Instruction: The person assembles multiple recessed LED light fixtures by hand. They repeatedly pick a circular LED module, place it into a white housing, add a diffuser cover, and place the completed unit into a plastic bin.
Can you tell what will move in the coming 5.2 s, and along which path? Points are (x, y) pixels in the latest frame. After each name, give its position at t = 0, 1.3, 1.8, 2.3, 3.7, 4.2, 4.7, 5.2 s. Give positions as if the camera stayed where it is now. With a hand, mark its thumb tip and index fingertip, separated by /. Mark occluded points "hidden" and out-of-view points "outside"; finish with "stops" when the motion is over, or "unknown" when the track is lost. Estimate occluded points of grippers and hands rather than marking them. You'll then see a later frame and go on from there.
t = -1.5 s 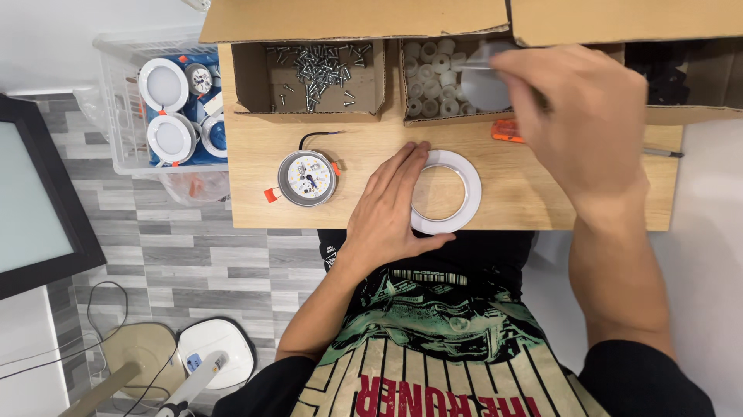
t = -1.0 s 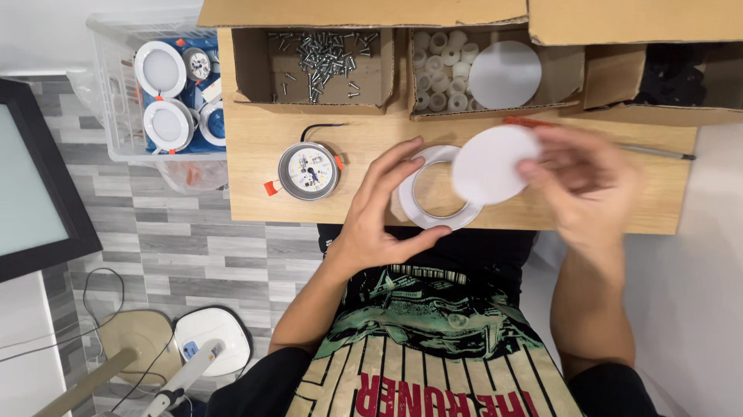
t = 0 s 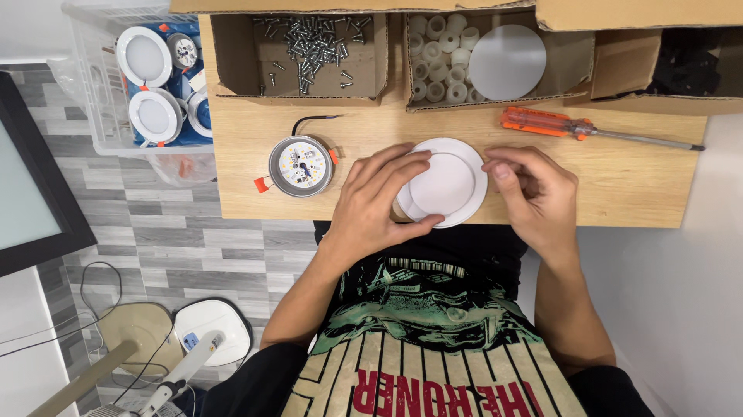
round LED module with orange clips: (301, 166) (301, 166) (306, 159) (326, 172) (449, 192) stops
left hand: (443, 218)/(432, 170) (357, 215)/(325, 191) (316, 195)/(274, 171) (327, 217)/(302, 209) (442, 202)/(441, 170) (441, 190)/(442, 166) stops
right hand: (500, 165)/(490, 157) (509, 165)/(497, 158) (501, 171)/(493, 163) (486, 187)/(487, 174) (468, 199)/(476, 173) (467, 195)/(471, 170) stops

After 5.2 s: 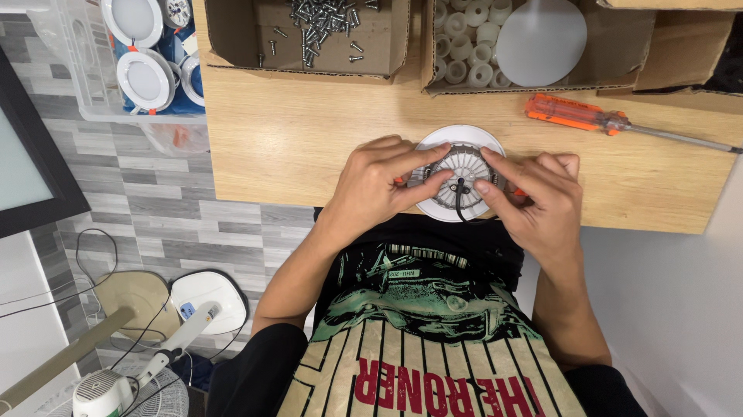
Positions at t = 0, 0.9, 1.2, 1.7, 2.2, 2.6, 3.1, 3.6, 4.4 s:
white ring housing: (460, 173) (460, 173) (460, 173) (458, 169) (475, 190) (493, 221) (488, 223) (480, 225) (500, 231)
round LED module with orange clips: (460, 178) (468, 174) (477, 177) (486, 185) (481, 195) (500, 222) (492, 223) (485, 225) (505, 232)
left hand: (451, 180)/(457, 156) (450, 175)/(451, 149) (465, 219)/(494, 170) (478, 210)/(491, 158) (487, 231)/(495, 174) (506, 264)/(514, 201) (495, 271)/(509, 206) (487, 273)/(499, 204) (516, 267)/(518, 206)
right hand: (478, 186)/(485, 159) (477, 184)/(489, 153) (477, 185)/(488, 160) (477, 185)/(493, 160) (503, 226)/(538, 170) (457, 293)/(541, 183) (452, 294)/(537, 191) (455, 302)/(515, 181) (488, 304)/(513, 176)

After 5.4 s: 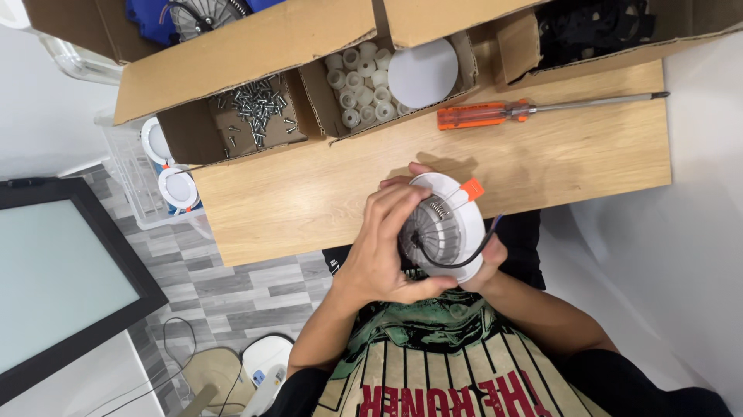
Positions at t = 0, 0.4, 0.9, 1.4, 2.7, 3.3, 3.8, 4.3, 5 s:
white ring housing: (448, 228) (444, 218) (414, 228) (372, 228) (130, 164) (145, 143) (148, 151) stops
white diffuser disc: hidden hidden hidden (392, 225) (141, 163) (153, 142) (145, 152) (134, 166) (134, 166)
round LED module with orange clips: (428, 232) (432, 218) (406, 215) (372, 201) hidden hidden hidden hidden hidden
round LED module with orange clips: (207, 16) (207, 16) (207, 16) (207, 16) (207, 16) (207, 16) (207, 16) (207, 16) outside
left hand: (460, 293)/(424, 201) (454, 278)/(430, 235) (410, 279)/(394, 222) (349, 240)/(352, 206) (135, 177)/(142, 169) (149, 146)/(146, 135) (102, 115)/(102, 113) (126, 33)/(114, 1) outside
right hand: (498, 250)/(413, 167) (512, 220)/(417, 161) (477, 217)/(399, 181) (410, 222)/(391, 226) (410, 206)/(399, 193) (404, 212)/(391, 206) (388, 220)/(374, 213) (386, 229)/(370, 218) (390, 234)/(373, 226)

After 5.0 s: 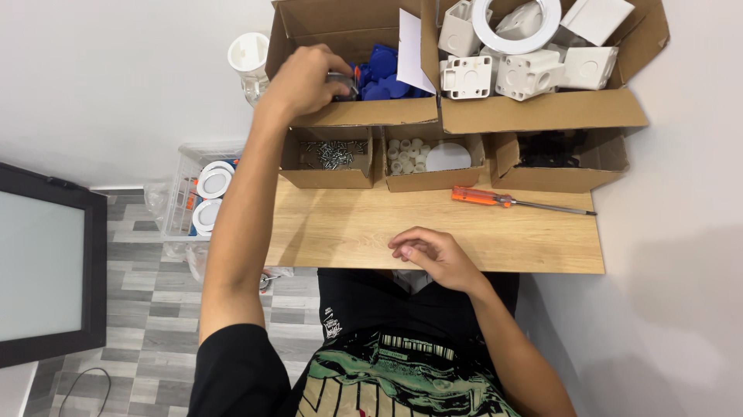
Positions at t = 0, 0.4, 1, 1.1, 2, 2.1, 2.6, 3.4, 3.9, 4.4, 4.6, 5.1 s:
round LED module with orange clips: (340, 85) (318, 90) (335, 237) (326, 232) (327, 225) stops
white ring housing: (515, 15) (515, 15) (506, 28) (533, 28) (400, 226) (401, 224) (410, 229) (416, 231) (416, 231) (416, 231) (416, 231) (422, 236)
white diffuser disc: (448, 160) (448, 160) (448, 160) (448, 160) (448, 160) (448, 160) (445, 158) (441, 156) (434, 150) (425, 229) (425, 233) (423, 241)
left hand: (347, 96)/(353, 83) (319, 122)/(324, 108) (338, 266)/(340, 266) (331, 261)/(333, 263) (408, 284)/(394, 252) (415, 273)/(405, 253) (422, 272)/(415, 258) (427, 282)/(416, 263) (427, 284)/(414, 257) (437, 257)/(420, 217) (434, 260)/(420, 221) (427, 271)/(416, 222)
right hand: (405, 258)/(393, 251) (470, 146)/(466, 132) (491, 47)/(506, 34) (514, 31)/(531, 30) (439, 228)/(426, 208) (443, 228)/(430, 208) (420, 167)/(418, 169) (429, 175)/(448, 145) (457, 154)/(440, 148) (446, 229)/(446, 211) (447, 232)/(446, 217) (468, 219)/(465, 212)

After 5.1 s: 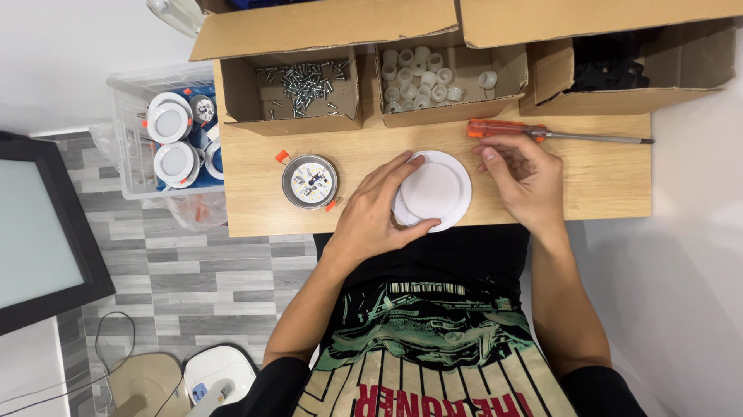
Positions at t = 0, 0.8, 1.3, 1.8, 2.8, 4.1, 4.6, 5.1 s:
round LED module with orange clips: (310, 182) (310, 182) (310, 182) (306, 175) (449, 219) (434, 190) (434, 189) (445, 192)
left hand: (438, 227)/(422, 170) (442, 225)/(446, 206) (434, 224)/(431, 213) (355, 206)/(329, 196) (430, 244)/(420, 216) (418, 196)/(422, 183) (416, 194)/(419, 181) (455, 220)/(458, 160)
right hand: (488, 156)/(484, 146) (483, 160)/(479, 148) (479, 162)/(474, 153) (479, 163)/(477, 154) (458, 237)/(476, 188) (445, 187)/(439, 167) (446, 188)/(441, 168) (440, 189)/(449, 174)

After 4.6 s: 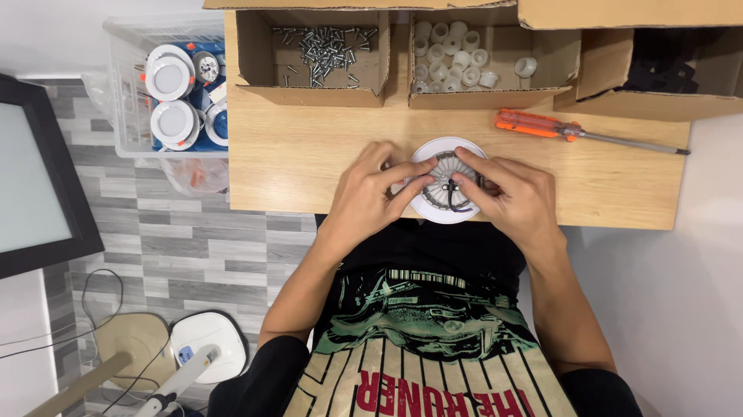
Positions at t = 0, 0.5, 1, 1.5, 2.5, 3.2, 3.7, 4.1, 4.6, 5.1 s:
round LED module with orange clips: (449, 182) (461, 186) (454, 182) (457, 230) (440, 237) (442, 242) (454, 241) (460, 244) (453, 233) (460, 241)
white ring housing: (449, 180) (455, 179) (456, 178) (478, 229) (461, 237) (463, 240) (473, 241) (478, 243) (470, 233) (470, 237)
left hand: (432, 185)/(436, 172) (467, 216)/(480, 154) (472, 212)/(482, 169) (480, 266)/(485, 207) (456, 266)/(465, 214) (460, 273)/(465, 216) (474, 265)/(473, 215) (481, 270)/(478, 217) (474, 256)/(469, 209) (490, 269)/(480, 215)
right hand: (462, 181)/(459, 160) (455, 182)/(467, 167) (475, 182)/(493, 156) (459, 295)/(510, 186) (439, 298)/(488, 186) (464, 293)/(478, 180) (486, 278)/(490, 178) (497, 289)/(502, 185) (492, 264)/(488, 173) (512, 261)/(481, 170)

